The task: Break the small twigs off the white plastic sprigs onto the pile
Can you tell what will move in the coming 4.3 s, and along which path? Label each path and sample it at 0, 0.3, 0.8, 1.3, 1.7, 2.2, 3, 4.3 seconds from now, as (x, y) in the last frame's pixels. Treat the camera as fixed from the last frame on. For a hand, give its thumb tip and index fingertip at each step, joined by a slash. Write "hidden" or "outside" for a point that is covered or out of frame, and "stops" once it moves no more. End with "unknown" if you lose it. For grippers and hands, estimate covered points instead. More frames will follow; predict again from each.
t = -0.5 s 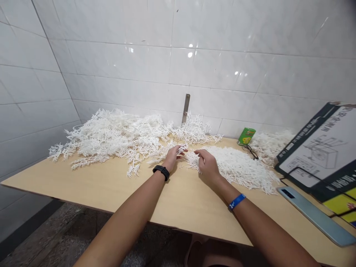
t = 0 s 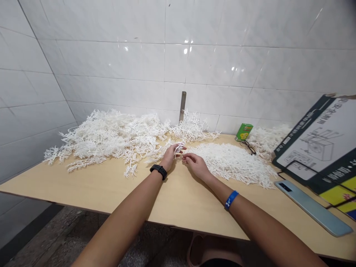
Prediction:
left hand: (178, 145)/(184, 147) (187, 149)/(190, 153) (186, 148)/(188, 155) (176, 143)/(181, 149) (185, 149)/(188, 154) (176, 143)/(180, 148) unknown
right hand: (185, 159)/(182, 157) (186, 154)/(186, 156) (188, 156)/(192, 165) (191, 159)/(193, 165) (188, 156)/(187, 157) (185, 162)/(188, 169) stops

